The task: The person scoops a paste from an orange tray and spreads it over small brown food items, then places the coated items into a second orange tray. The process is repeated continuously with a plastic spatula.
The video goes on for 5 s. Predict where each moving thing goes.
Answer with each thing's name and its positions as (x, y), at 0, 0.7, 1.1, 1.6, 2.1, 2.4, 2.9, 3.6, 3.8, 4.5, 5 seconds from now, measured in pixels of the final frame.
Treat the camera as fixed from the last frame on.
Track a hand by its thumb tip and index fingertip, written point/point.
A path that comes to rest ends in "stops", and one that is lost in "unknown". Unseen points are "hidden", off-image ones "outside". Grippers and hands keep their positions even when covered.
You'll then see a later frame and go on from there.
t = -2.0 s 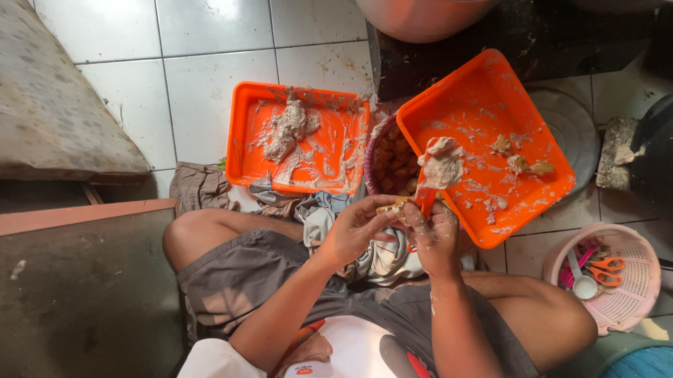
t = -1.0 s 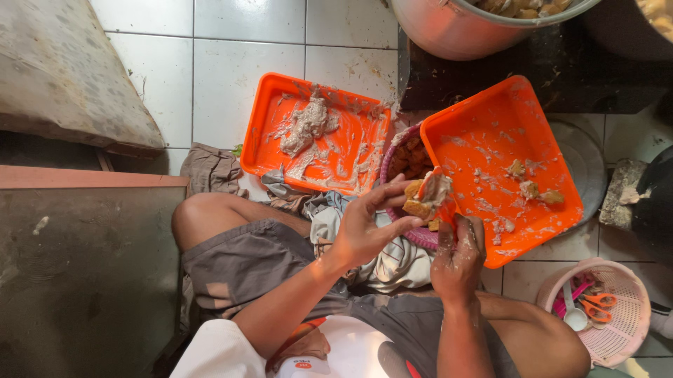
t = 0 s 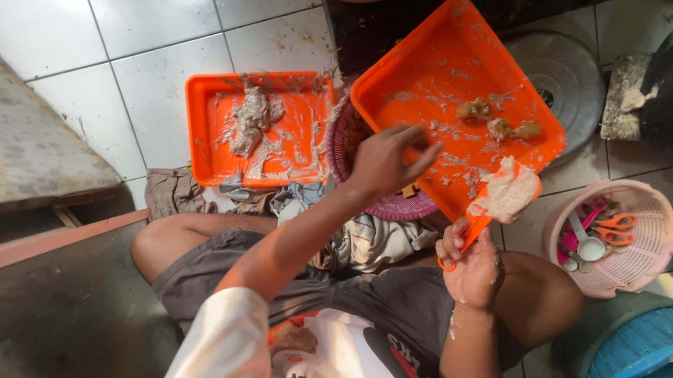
orange plastic spatula: (490, 210) (457, 205) (443, 182) (456, 187) (440, 186) (428, 189) (411, 197) (416, 217) (396, 221) (506, 237) (492, 232)
fried tofu piece: hidden hidden (394, 209) (400, 203) (387, 208) (374, 197) (383, 210) (348, 202) (349, 213) (490, 135) (478, 145)
left hand: (434, 153)/(422, 146) (388, 167)/(384, 165) (390, 216)/(401, 204) (391, 226)/(394, 206) (371, 214)/(386, 211) (365, 200)/(370, 198) (369, 246)/(374, 212) (349, 222)/(337, 194) (355, 220)/(347, 200) (480, 156)/(475, 129) (414, 198)/(407, 191)
right hand: (490, 229)/(461, 233) (463, 221)/(435, 225) (410, 213)/(411, 207) (405, 221)/(407, 209) (405, 216)/(404, 212) (407, 218)/(397, 223) (411, 226)/(408, 219) (430, 241)/(427, 228) (413, 254)/(406, 238) (506, 255)/(476, 254) (493, 250)/(462, 249)

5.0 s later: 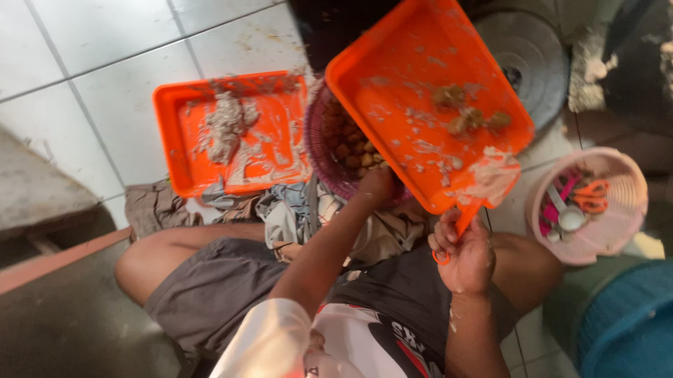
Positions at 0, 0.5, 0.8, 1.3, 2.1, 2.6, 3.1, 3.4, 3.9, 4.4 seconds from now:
orange plastic spatula: (477, 200) (326, 156) (284, 144) (258, 126) (302, 149) (298, 162) (299, 186) (322, 179) (320, 193) (310, 207)
fried tofu piece: hidden (307, 197) (246, 210) (225, 235) (287, 184) (284, 188) (268, 177) (281, 177) (271, 196) (239, 190)
left hand: (401, 180)/(393, 174) (306, 198)/(304, 191) (238, 212)/(232, 208) (215, 233)/(222, 225) (274, 189)/(281, 191) (272, 195)/(280, 196) (258, 202)/(263, 182) (278, 207)/(272, 189) (278, 227)/(269, 182) (241, 204)/(212, 168)
right hand: (480, 216)/(451, 218) (332, 180)/(326, 182) (281, 155)/(276, 154) (261, 125)/(257, 129) (284, 196)/(290, 183) (291, 199)/(296, 192) (316, 203)/(314, 198) (333, 200)/(341, 183) (336, 213)/(341, 194) (327, 226)/(333, 208)

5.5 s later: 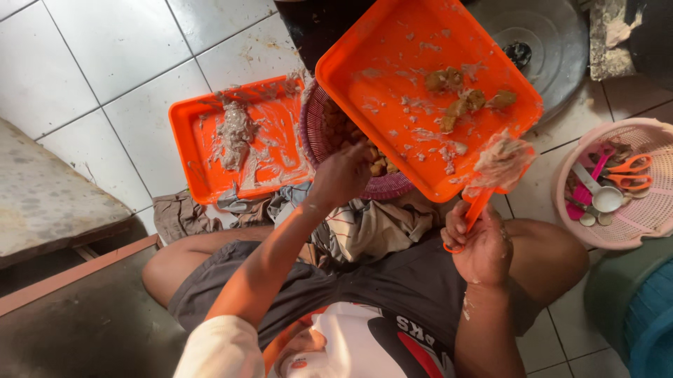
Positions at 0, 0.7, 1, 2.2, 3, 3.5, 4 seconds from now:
orange plastic spatula: (488, 184) (448, 175) (411, 165) (393, 155) (357, 185) (360, 185) (335, 200)
fried tofu piece: hidden hidden (367, 178) (358, 182) (335, 171) (335, 174) (303, 178)
left hand: (365, 166)/(370, 153) (378, 150)/(375, 151) (352, 177)/(368, 168) (338, 193)/(343, 186) (313, 197)/(312, 180) (311, 211)/(311, 174) (284, 202)/(267, 184)
right hand: (493, 204)/(461, 211) (455, 193)/(428, 201) (383, 197)/(383, 190) (352, 187)/(357, 180) (367, 196)/(358, 201) (363, 199)/(371, 188) (352, 219)/(359, 201)

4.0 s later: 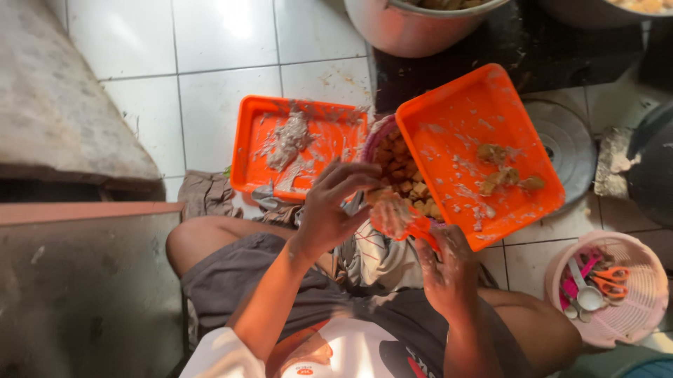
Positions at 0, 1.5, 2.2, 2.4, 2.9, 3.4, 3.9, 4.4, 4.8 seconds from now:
orange plastic spatula: (408, 223) (494, 221) (297, 153) (296, 162) (290, 182) (353, 153) (364, 156) (361, 189) (370, 189)
fried tofu piece: (379, 195) (475, 204) stops
fried tofu piece: hidden hidden (245, 200) (224, 207) (239, 189) (333, 177) (347, 193) (330, 171) (341, 181)
left hand: (376, 206)/(375, 185) (402, 160)/(401, 152) (255, 207)/(253, 195) (236, 215)/(231, 200) (247, 197)/(248, 184) (332, 180)/(335, 174) (340, 190)/(352, 194) (326, 169)/(332, 168) (326, 187)/(332, 166)
right hand: (422, 243)/(427, 232) (500, 234)/(467, 232) (316, 160)/(311, 152) (314, 168)/(309, 160) (305, 183)/(313, 191) (334, 181)/(342, 170) (358, 185)/(354, 183) (370, 203)/(358, 213) (371, 206)/(366, 200)

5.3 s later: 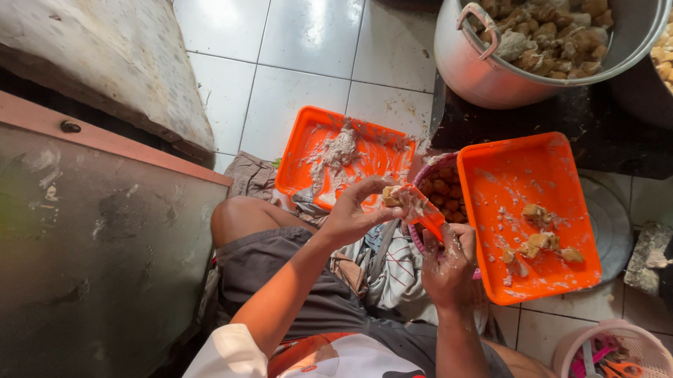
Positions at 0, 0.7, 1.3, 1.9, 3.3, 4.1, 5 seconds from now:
orange plastic spatula: (424, 212) (515, 279) (564, 296) (475, 242) (367, 158) (414, 207) (430, 210)
fried tofu piece: (391, 196) (472, 254) (512, 282) stops
fried tofu piece: hidden hidden hidden (422, 229) (338, 196) (388, 180) (395, 192)
left hand: (401, 215)/(397, 193) (477, 246)/(463, 227) (450, 249)/(454, 235) (417, 229)/(425, 221) (339, 188)/(343, 182) (385, 179)/(385, 184) (407, 199)/(404, 182)
right hand: (426, 230)/(436, 221) (512, 296)/(488, 283) (557, 316)/(523, 300) (474, 259)/(461, 260) (376, 174)/(367, 181) (426, 228)/(411, 234) (436, 232)/(444, 222)

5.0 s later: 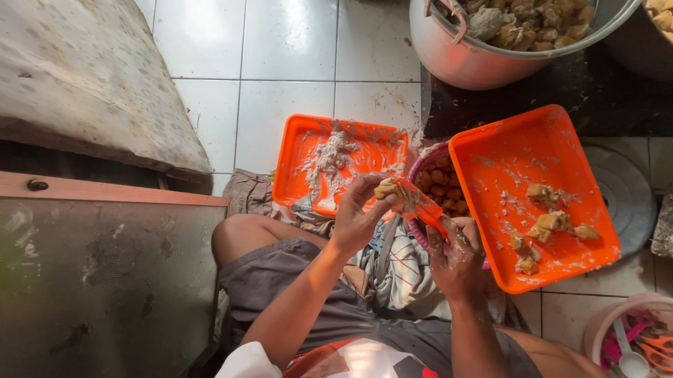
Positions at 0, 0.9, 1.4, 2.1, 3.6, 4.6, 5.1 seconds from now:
orange plastic spatula: (421, 206) (592, 295) (560, 269) (495, 212) (478, 240) (477, 239) (611, 302)
fried tofu piece: (386, 190) (588, 205) stops
fried tofu piece: hidden hidden hidden (458, 232) (452, 202) (448, 199) (592, 244)
left hand: (395, 198)/(390, 181) (510, 188)/(507, 182) (436, 183)/(445, 165) (454, 233)/(448, 236) (459, 217)/(459, 193) (443, 217)/(446, 190) (500, 235)/(493, 231)
right hand: (429, 227)/(436, 216) (589, 325)/(545, 315) (558, 299)/(524, 291) (461, 243)/(467, 235) (486, 259)/(494, 252) (480, 264)/(458, 264) (601, 323)/(570, 311)

